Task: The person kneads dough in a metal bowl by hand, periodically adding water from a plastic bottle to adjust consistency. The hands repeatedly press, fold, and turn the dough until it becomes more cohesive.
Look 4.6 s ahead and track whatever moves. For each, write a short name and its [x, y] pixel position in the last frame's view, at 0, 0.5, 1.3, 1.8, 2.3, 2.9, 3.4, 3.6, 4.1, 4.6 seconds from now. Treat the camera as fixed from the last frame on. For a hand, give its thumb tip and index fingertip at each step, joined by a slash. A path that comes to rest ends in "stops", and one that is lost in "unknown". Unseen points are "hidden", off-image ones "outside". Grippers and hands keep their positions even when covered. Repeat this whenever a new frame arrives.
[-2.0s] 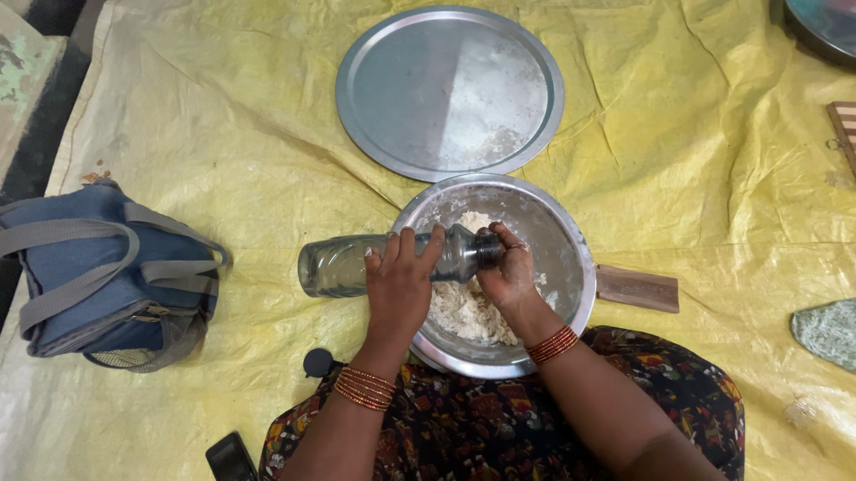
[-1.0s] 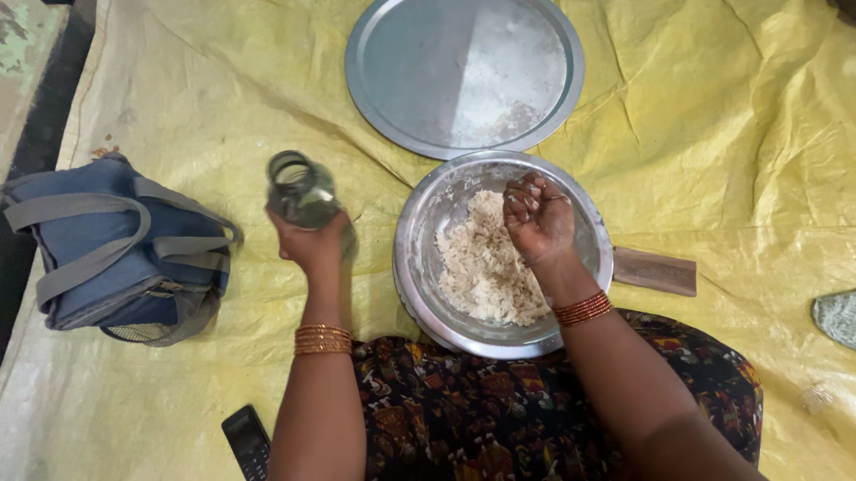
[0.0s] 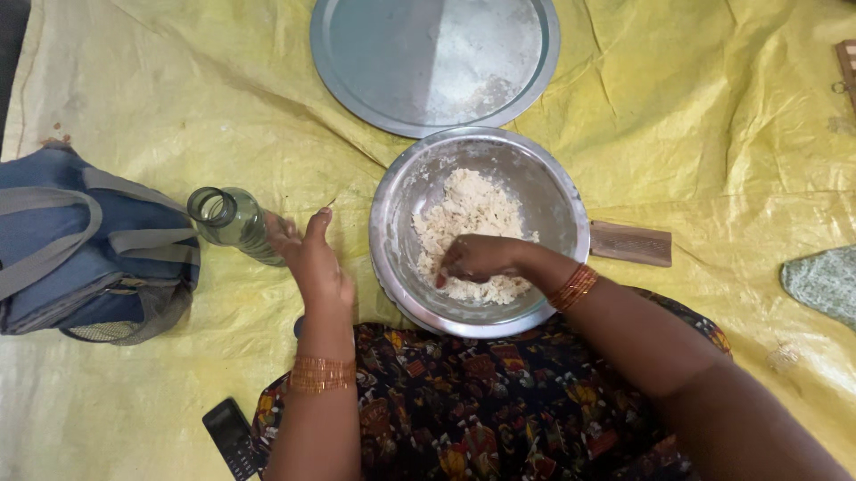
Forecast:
left hand: [326, 215]/[269, 214] [395, 235]/[373, 214] [391, 244]/[369, 222] [392, 241]/[368, 221] [392, 244]/[367, 213] [391, 243]/[367, 211] [394, 246]/[371, 212] [396, 246]/[372, 211] [396, 247]/[369, 216] [395, 243]/[369, 217]
right hand: [445, 273]/[440, 286] [499, 188]/[491, 198] [482, 178]/[489, 167] [410, 250]/[413, 211] [492, 202]/[484, 190] [417, 224]/[418, 218] [495, 307]/[456, 284] [480, 293]/[436, 261] [466, 216]/[447, 191] [481, 222]/[489, 174]

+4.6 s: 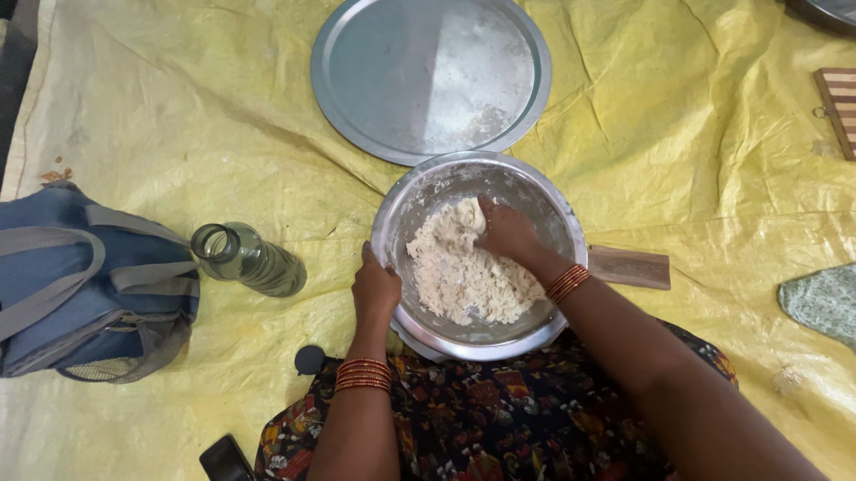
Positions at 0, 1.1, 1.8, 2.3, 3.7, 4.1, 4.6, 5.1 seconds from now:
right hand: [476, 245]/[483, 197] [494, 322]/[468, 314] [504, 290]/[473, 224] [488, 263]/[472, 232] [486, 319]/[446, 272] [494, 282]/[469, 255] [500, 252]/[498, 224] [464, 238]/[446, 207]

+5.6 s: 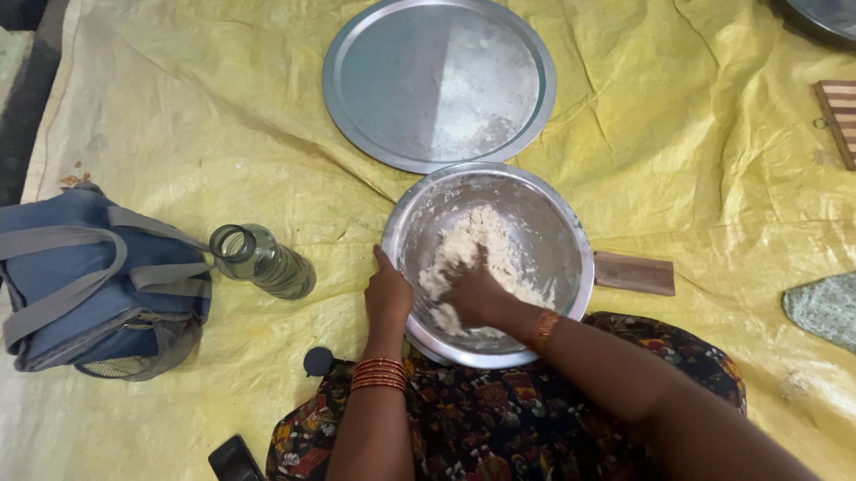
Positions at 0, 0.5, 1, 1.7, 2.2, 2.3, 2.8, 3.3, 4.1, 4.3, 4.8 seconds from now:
right hand: [470, 317]/[432, 304] [485, 304]/[442, 262] [467, 288]/[441, 264] [466, 262]/[427, 249] [519, 291]/[491, 247] [521, 305]/[487, 256] [504, 278]/[465, 258] [495, 253]/[495, 244] [531, 266]/[489, 243] [512, 258]/[492, 223] [453, 325]/[415, 289]

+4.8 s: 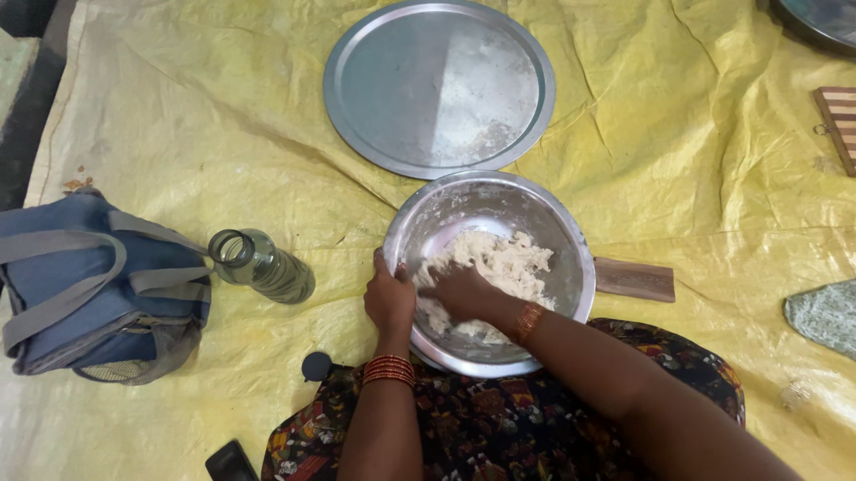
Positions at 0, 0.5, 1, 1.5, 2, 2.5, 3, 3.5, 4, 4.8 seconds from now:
right hand: [453, 330]/[416, 294] [523, 308]/[489, 282] [496, 313]/[472, 325] [456, 275]/[438, 243] [483, 302]/[477, 246] [466, 298]/[436, 272] [456, 263]/[468, 227] [489, 265]/[476, 220] [532, 276]/[512, 256] [441, 313]/[420, 278]

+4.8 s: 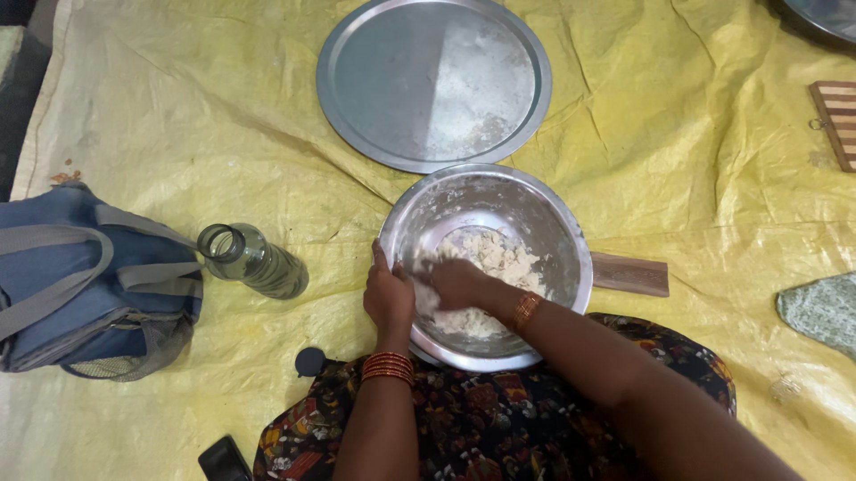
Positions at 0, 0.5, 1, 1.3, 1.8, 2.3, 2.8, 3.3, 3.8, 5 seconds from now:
right hand: [437, 308]/[416, 273] [539, 322]/[499, 322] [479, 296]/[436, 310] [455, 275]/[422, 249] [459, 269]/[455, 244] [507, 276]/[463, 252] [545, 275]/[519, 231] [510, 277]/[522, 225] [526, 295]/[515, 266] [488, 256]/[498, 246]

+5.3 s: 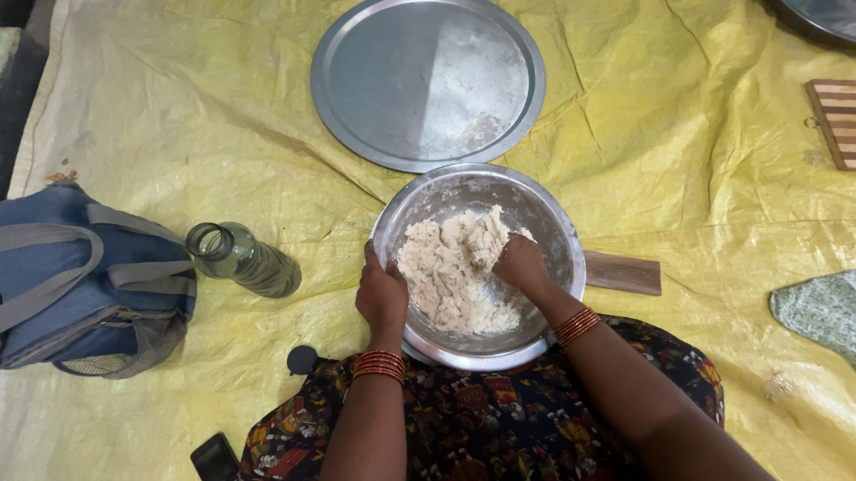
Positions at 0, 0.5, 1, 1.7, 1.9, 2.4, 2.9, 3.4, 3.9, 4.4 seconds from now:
crumbly pale dough: [459, 271] [457, 268] [461, 269] [481, 276] [484, 282] [470, 274] [463, 272] [468, 275] [474, 268] [477, 282]
left hand: [392, 265]/[365, 244] [392, 265]/[365, 244] [391, 257]/[371, 241] [388, 257]/[370, 240] [389, 259]/[371, 242] [388, 258]/[369, 241] [386, 258]/[368, 242] [385, 258]/[367, 245] [439, 252]/[415, 223] [455, 253]/[439, 220]
right hand: [501, 260]/[509, 252] [510, 263]/[505, 220] [474, 230]/[471, 210] [480, 316]/[442, 310] [523, 315]/[484, 297] [484, 293]/[449, 263] [466, 268]/[440, 242] [464, 286]/[455, 248] [477, 293]/[472, 244] [474, 262]/[469, 232]

